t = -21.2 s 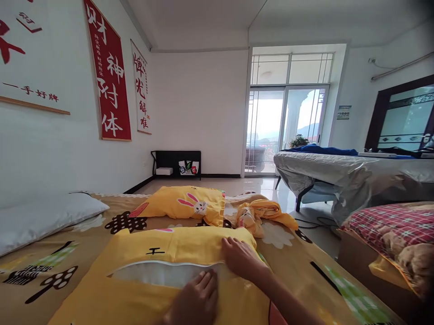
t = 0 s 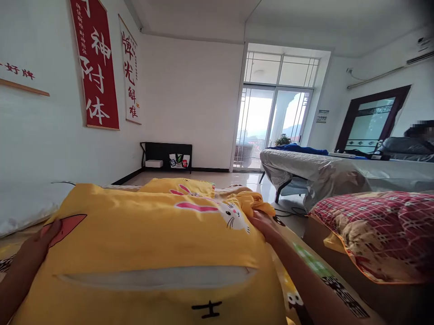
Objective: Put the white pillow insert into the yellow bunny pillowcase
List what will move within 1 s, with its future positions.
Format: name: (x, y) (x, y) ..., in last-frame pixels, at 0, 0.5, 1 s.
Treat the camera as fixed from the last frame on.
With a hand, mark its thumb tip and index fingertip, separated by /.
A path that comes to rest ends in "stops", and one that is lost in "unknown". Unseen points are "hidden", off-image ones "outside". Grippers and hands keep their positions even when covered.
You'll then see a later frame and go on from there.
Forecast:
yellow bunny pillowcase with white insert: (156, 257) (161, 254) (181, 255)
right hand: (248, 203)/(249, 210) (256, 192)/(256, 200) (242, 195)/(242, 197)

